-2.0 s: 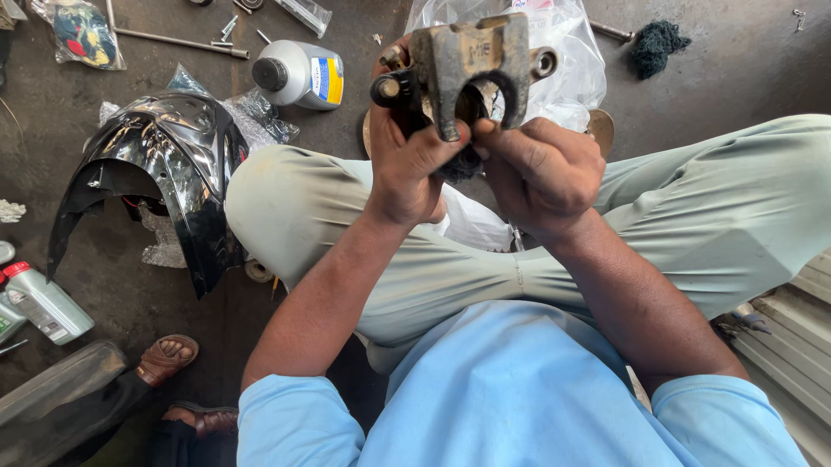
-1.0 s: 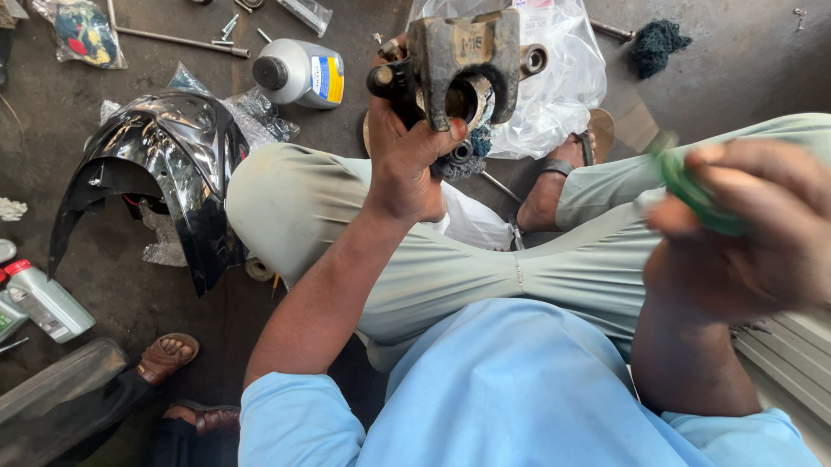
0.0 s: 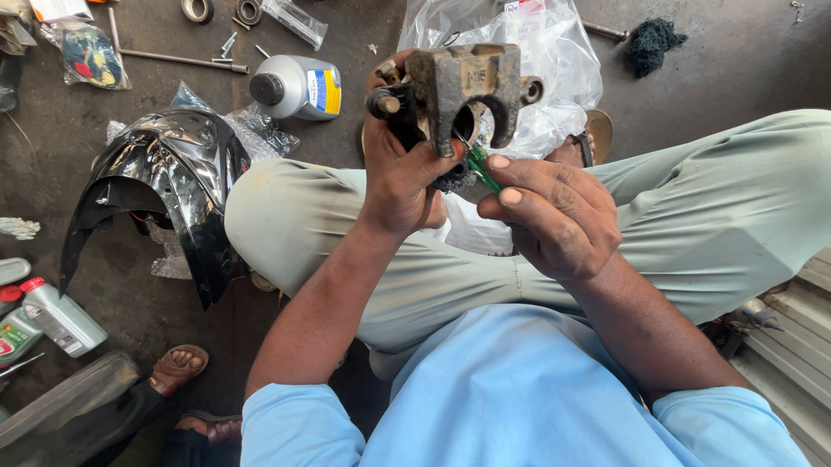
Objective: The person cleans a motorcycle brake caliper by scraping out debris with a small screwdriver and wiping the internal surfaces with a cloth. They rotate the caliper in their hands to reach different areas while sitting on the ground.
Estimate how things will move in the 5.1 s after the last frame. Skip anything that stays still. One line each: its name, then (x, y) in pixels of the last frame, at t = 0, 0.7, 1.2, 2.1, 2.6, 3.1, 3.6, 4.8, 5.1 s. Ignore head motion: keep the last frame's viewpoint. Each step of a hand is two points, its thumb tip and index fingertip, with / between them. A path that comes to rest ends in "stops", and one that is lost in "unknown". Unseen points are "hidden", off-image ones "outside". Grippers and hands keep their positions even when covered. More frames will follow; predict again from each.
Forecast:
metal brake caliper: (454, 99) (457, 100) (457, 99) (438, 97) (465, 109) (450, 98) (438, 99) (437, 120) (435, 112)
small green-handled screwdriver: (479, 162) (484, 155) (480, 157) (475, 184) (473, 196) (469, 193) (465, 190) (481, 199) (478, 199)
left hand: (457, 148)/(424, 68) (459, 146)/(424, 68) (456, 141)/(426, 63) (444, 138)/(410, 68) (461, 157)/(419, 66) (419, 122)/(396, 69) (396, 110)/(401, 72) (383, 123)/(412, 112) (387, 117)/(417, 105)
right hand: (475, 204)/(504, 188) (490, 193)/(516, 181) (484, 194)/(494, 192) (527, 223)/(544, 173) (465, 208)/(476, 163) (443, 193)/(454, 160) (428, 190)/(431, 118) (451, 194)/(434, 160) (446, 191)/(439, 152)

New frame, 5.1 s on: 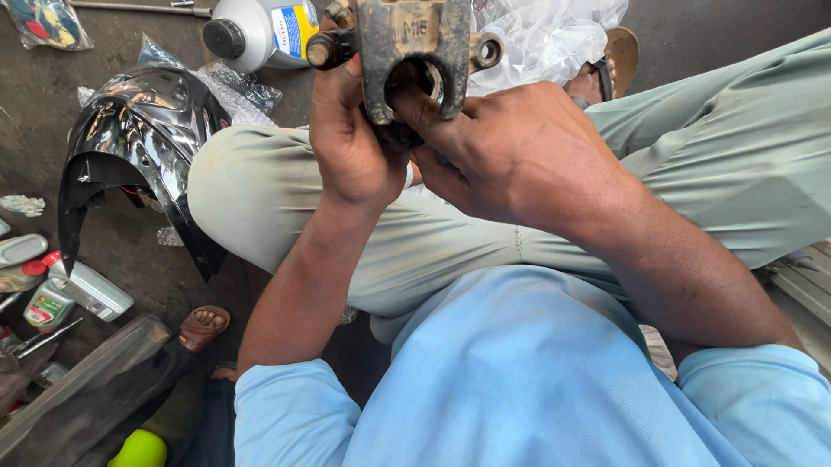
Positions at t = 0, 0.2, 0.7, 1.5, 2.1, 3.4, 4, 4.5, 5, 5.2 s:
metal brake caliper: (408, 54) (406, 53) (415, 47) (424, 54) (393, 47) (373, 62) (397, 52) outside (406, 7) (423, 15)
small green-handled screwdriver: (460, 164) (458, 164) (452, 164) (442, 170) (445, 142) (443, 130) (447, 132) (479, 124) (507, 122) (515, 118)
left hand: (348, 66)/(384, 48) (353, 65)/(382, 39) (362, 66)/(385, 40) (359, 72)/(365, 27) (329, 65)/(372, 62) (353, 67)/(321, 33) (379, 70)/(339, 46) (411, 31)/(342, 6) (422, 31)/outside (439, 52)/outside
right hand: (424, 155)/(411, 108) (419, 157)/(413, 112) (425, 154)/(408, 91) (417, 163)/(416, 81) (407, 149)/(386, 72) (396, 149)/(407, 35) (400, 140)/(394, 56) (426, 119)/(425, 28) (466, 95)/(447, 32) (475, 92)/(481, 70)

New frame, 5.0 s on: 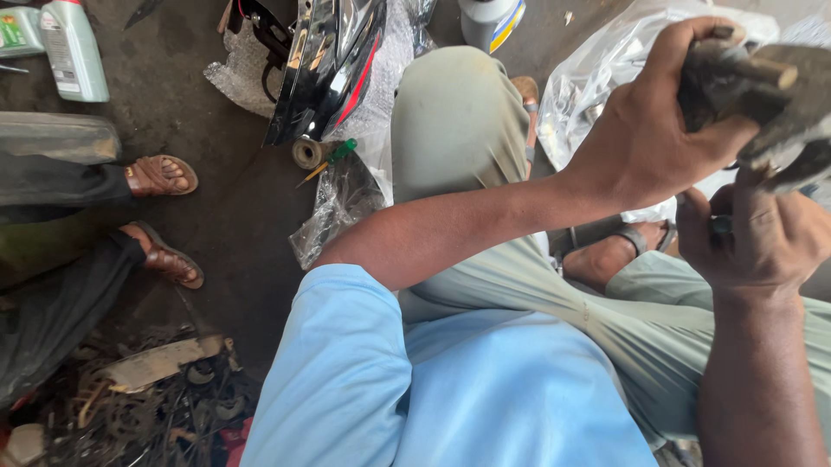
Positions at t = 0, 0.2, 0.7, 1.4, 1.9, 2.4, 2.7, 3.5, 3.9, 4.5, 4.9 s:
metal brake caliper: (763, 106) (766, 120) (761, 122) (705, 114) (744, 111) (753, 112) (720, 128) (718, 150) (704, 143) (707, 147) (718, 156)
small green-handled screwdriver: (721, 227) (703, 228) (691, 240) hidden hidden (664, 236) (646, 240) (620, 239) (629, 235) (647, 240) (659, 243)
left hand: (755, 128)/(715, 44) (748, 149)/(726, 48) (735, 143)/(714, 61) (701, 134)/(688, 52) (724, 133)/(705, 31) (748, 138)/(717, 40) (705, 142)/(698, 62) (704, 151)/(715, 82) (697, 147)/(706, 78) (690, 145)/(683, 117) (703, 148)/(689, 110)
right hand: (689, 187)/(756, 142) (681, 190)/(717, 180) (683, 198)/(725, 163) (654, 197)/(684, 168) (671, 188)/(688, 220) (653, 205)/(743, 176) (642, 205)/(670, 184) (607, 225)/(644, 199) (631, 211)/(657, 199) (652, 209)/(695, 170) (647, 216)/(678, 178)

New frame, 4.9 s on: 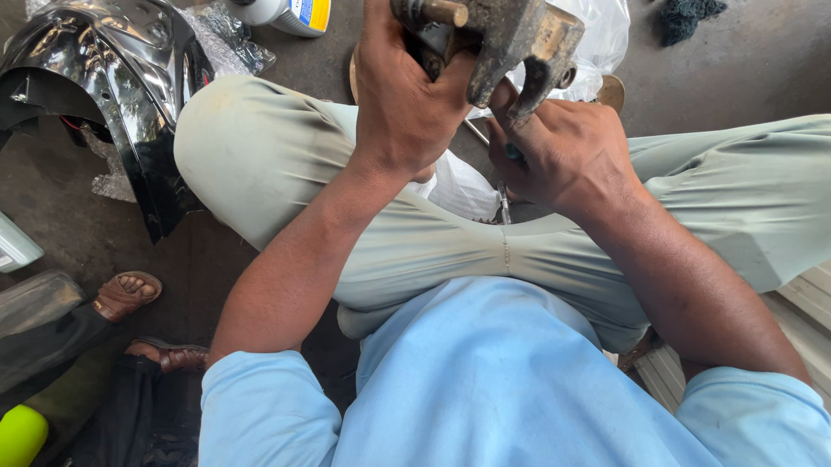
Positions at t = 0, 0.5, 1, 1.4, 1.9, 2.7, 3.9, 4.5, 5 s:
metal brake caliper: (500, 45) (501, 36) (511, 18) outside (482, 136) outside (504, 1) (505, 12) (504, 20)
small green-handled screwdriver: (514, 153) (498, 162) (534, 136) (559, 116) hidden hidden hidden hidden hidden
left hand: (483, 44)/(442, 13) (482, 42)/(451, 4) (507, 36)/outside (506, 17)/outside (512, 184)/(436, 67) (484, 6)/outside (503, 7)/outside (506, 26)/outside (495, 35)/outside
right hand: (496, 128)/(490, 82) (482, 134)/(484, 76) (502, 121)/(522, 115) (528, 89)/(567, 37) (281, 47)/(269, 39) (563, 111)/(556, 85) (524, 97)/(513, 52) (526, 99)/(533, 92) (517, 108)/(522, 97)

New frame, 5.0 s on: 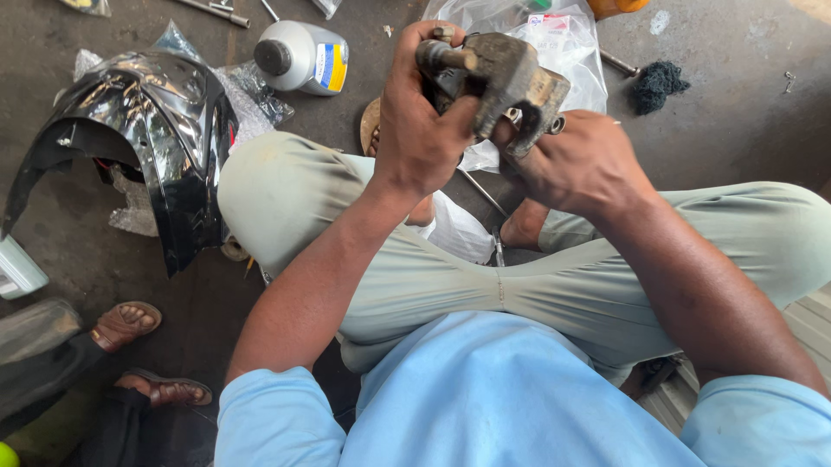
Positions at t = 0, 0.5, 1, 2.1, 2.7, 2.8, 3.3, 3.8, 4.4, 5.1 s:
metal brake caliper: (491, 84) (504, 94) (511, 97) (501, 97) (503, 93) (493, 87) (514, 90) (500, 79) (488, 71) (477, 60)
small green-handled screwdriver: hidden (492, 191) (507, 182) (506, 182) (514, 207) (525, 249) (476, 187) (473, 165) (659, 137) (565, 137)
left hand: (483, 96)/(453, 39) (481, 108)/(463, 47) (488, 112)/(473, 47) (476, 88)/(476, 54) (485, 86)/(474, 53) (469, 77)/(468, 49) (502, 91)/(478, 37) (486, 67)/(470, 40) (453, 71)/(468, 20) (443, 70)/(422, 12)
right hand: (505, 155)/(509, 146) (479, 188)/(489, 153) (487, 192)/(490, 168) (486, 174)/(476, 139) (489, 178)/(485, 149) (495, 212)/(483, 188) (464, 193)/(474, 126) (457, 168)/(475, 93) (637, 157)/(646, 125) (567, 147)/(584, 134)

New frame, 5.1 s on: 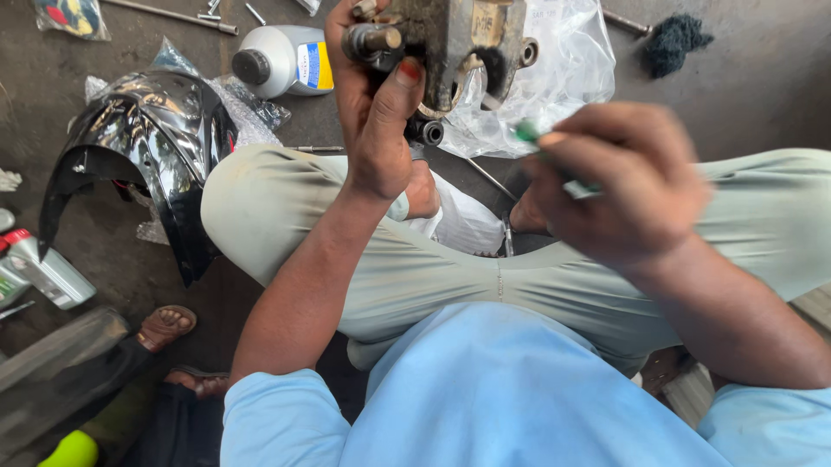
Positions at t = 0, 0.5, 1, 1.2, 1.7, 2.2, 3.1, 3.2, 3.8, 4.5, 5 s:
metal brake caliper: (444, 54) (457, 64) (438, 67) (425, 61) (439, 64) (437, 64) (448, 74) (439, 74) (464, 77) (509, 94) (481, 75)
small green-handled screwdriver: (535, 137) (490, 105) (477, 107) (472, 114) (495, 123) (520, 120) (519, 134) (508, 134) (487, 180) (491, 189) (495, 196)
left hand: (406, 71)/(380, 9) (419, 60)/(400, 7) (403, 58)/(417, 38) (404, 62)/(428, 50) (419, 71)/(417, 30) (429, 55)/(407, 22) (428, 81)/(437, 50) (432, 89)/(434, 58) (433, 86)/(438, 45) (475, 91)/(461, 49) (444, 61)/(435, 56)
right hand: (541, 147)/(552, 135) (502, 154)/(506, 108) (467, 137)/(494, 130) (463, 139)/(486, 124) (504, 138)/(516, 133) (539, 124)/(535, 123) (526, 138)/(526, 122) (521, 149)/(522, 119) (489, 186)/(478, 120) (480, 152)/(471, 142) (496, 141)/(494, 125)

